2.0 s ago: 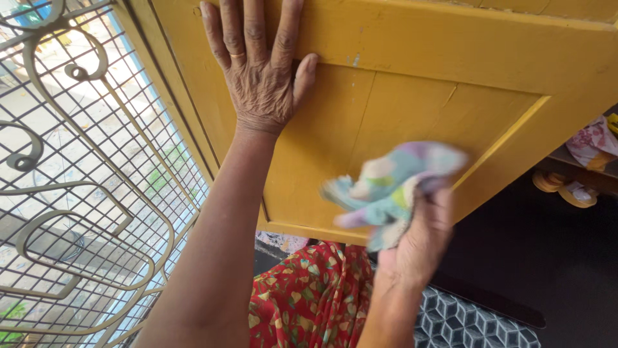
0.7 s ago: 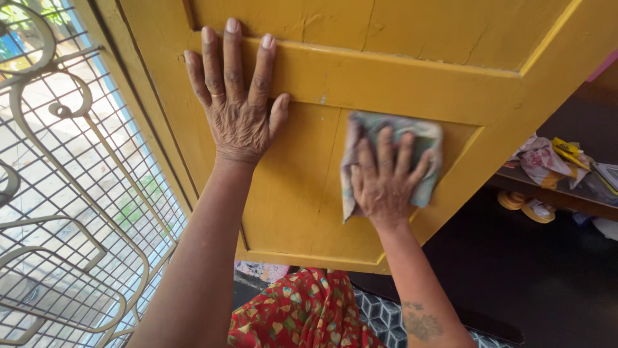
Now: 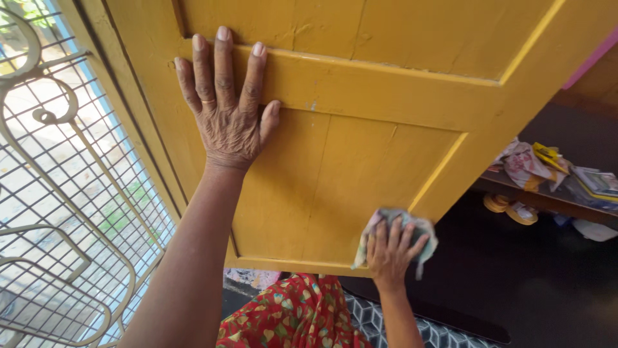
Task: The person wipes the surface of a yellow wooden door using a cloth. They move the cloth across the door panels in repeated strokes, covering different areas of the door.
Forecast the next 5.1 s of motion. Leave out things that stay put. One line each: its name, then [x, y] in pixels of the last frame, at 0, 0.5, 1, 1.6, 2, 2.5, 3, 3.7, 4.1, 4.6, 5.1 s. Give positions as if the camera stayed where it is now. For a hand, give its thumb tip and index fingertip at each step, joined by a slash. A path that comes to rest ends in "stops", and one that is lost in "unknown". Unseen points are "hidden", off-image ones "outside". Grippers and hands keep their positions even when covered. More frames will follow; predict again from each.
pastel multicolored cloth: [394, 237] [483, 133] [408, 219] [414, 107] [350, 105] [424, 116] [329, 103] [364, 106] [336, 103] [340, 79] [450, 107]
left hand: [278, 96]/[259, 47] [278, 98]/[260, 50] [278, 98]/[259, 51] [276, 100]/[259, 53] [274, 100]/[258, 54] [276, 99]/[260, 53] [267, 96]/[257, 53] [265, 101]/[258, 54] [352, 133]/[342, 78] [351, 93]/[330, 55] [447, 131]/[438, 91]
right hand: [369, 236]/[382, 221] [450, 129]/[500, 102] [391, 213]/[425, 202] [365, 102]/[406, 63] [307, 110]/[323, 65] [382, 107]/[428, 71] [292, 103]/[303, 60] [321, 99]/[353, 56] [383, 84]/[410, 27] [547, 80]/[556, 69] [533, 85]/[512, 94]

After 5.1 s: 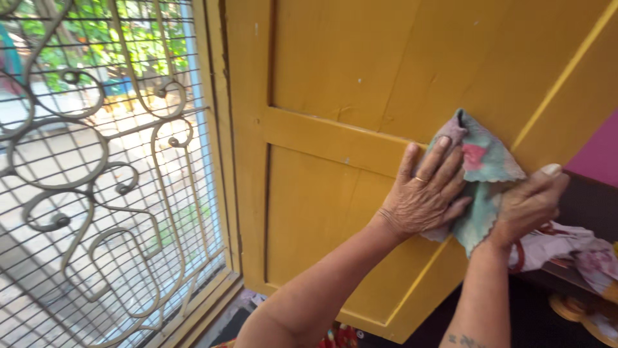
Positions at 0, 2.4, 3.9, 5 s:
pastel multicolored cloth: [470, 179] [263, 254] [337, 216] [379, 230]
left hand: [467, 200]/[460, 164] [271, 269]/[265, 260] [262, 265]/[263, 246] [272, 275]/[256, 235]
right hand: [555, 172]/[540, 177] [483, 211]/[512, 200] [321, 214]/[333, 201] [358, 232]/[367, 215]

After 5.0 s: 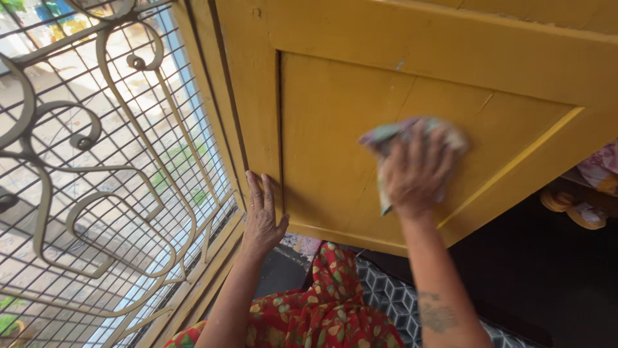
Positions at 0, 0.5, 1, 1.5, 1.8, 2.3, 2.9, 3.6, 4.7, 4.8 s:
pastel multicolored cloth: [413, 155] [374, 223] [438, 182] [522, 136] [484, 189] [564, 74] [557, 79] [402, 111] [366, 32] [323, 24]
left hand: [287, 215]/[263, 173] [293, 218]/[267, 173] [293, 221]/[268, 173] [288, 220]/[274, 176] [292, 230]/[283, 187] [368, 158]/[361, 105] [499, 78]/[553, 1] [402, 56]/[385, 44] [419, 58]/[420, 22] [378, 45]/outside
right hand: [385, 159]/[398, 138] [365, 226]/[349, 214] [410, 178]/[442, 161] [486, 132]/[532, 106] [475, 171]/[535, 159] [518, 60]/[616, 3] outside outside outside outside

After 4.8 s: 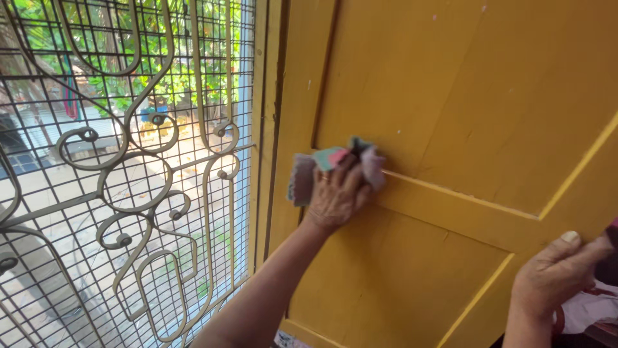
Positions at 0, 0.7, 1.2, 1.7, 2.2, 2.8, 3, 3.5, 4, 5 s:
pastel multicolored cloth: [336, 172] [275, 254] [272, 318] [295, 320] [314, 253] [413, 266] [408, 265] [400, 250] [451, 284] [334, 322]
left hand: [371, 189]/[366, 162] [295, 256]/[271, 240] [270, 300]/[254, 299] [313, 315]/[304, 309] [343, 268]/[330, 236] [439, 291]/[442, 253] [427, 289]/[437, 256] [385, 262]/[391, 234] [370, 169]/[368, 160] [373, 171]/[371, 163]

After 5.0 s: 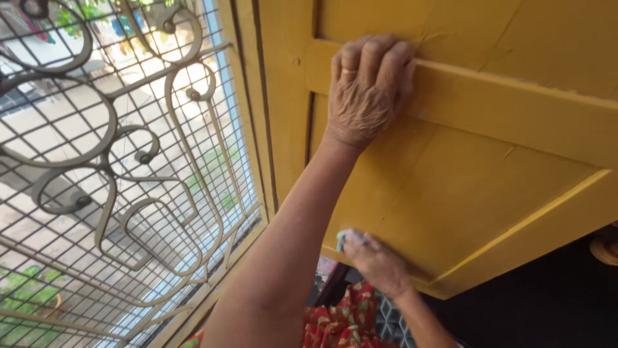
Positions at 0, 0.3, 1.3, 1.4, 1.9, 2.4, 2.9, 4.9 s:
pastel multicolored cloth: [353, 242] [421, 172] [383, 269] [402, 274] [410, 283] [420, 289] [500, 235] outside
left hand: [407, 60]/[405, 46] [412, 58]/[410, 42] [397, 58]/[394, 33] [394, 59]/[392, 32] [395, 60]/[398, 47] [389, 72]/[397, 55] [393, 69]/[394, 53] [391, 70]/[390, 50]
right hand: [362, 252]/[346, 240] [397, 184]/[405, 167] [380, 287]/[371, 265] [392, 288]/[388, 267] [400, 278]/[430, 278] [425, 285]/[441, 290] [494, 234]/[550, 232] outside

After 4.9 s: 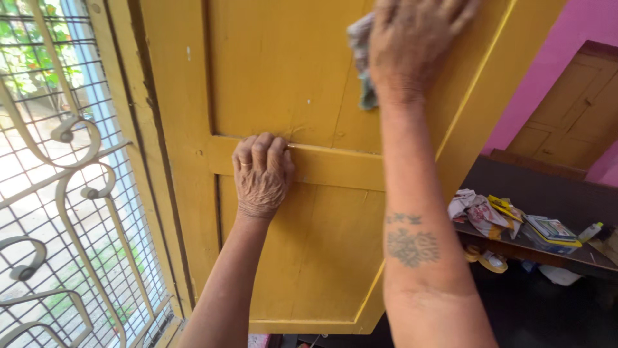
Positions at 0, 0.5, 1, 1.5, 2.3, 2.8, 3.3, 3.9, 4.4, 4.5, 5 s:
pastel multicolored cloth: [372, 53] [232, 52] [269, 53] [452, 78] [315, 128] [408, 173] [412, 164] [305, 145] [201, 171] [193, 197] [211, 252]
left hand: [284, 151]/[281, 139] [298, 162]/[287, 136] [287, 157]/[282, 138] [285, 156]/[283, 141] [285, 156]/[282, 139] [281, 156]/[282, 140] [284, 158]/[283, 141] [233, 222]/[189, 199] [204, 284]/[184, 254] [187, 281]/[182, 256] [178, 292]/[174, 256]
right hand: outside [188, 2]/outside [240, 24]/outside [423, 76]/[457, 34] [291, 148]/[298, 115] [380, 181]/[400, 152] [391, 167]/[423, 141] [272, 164]/[291, 128] [187, 203]/[175, 172] [184, 228]/[167, 201] [210, 282]/[188, 259]

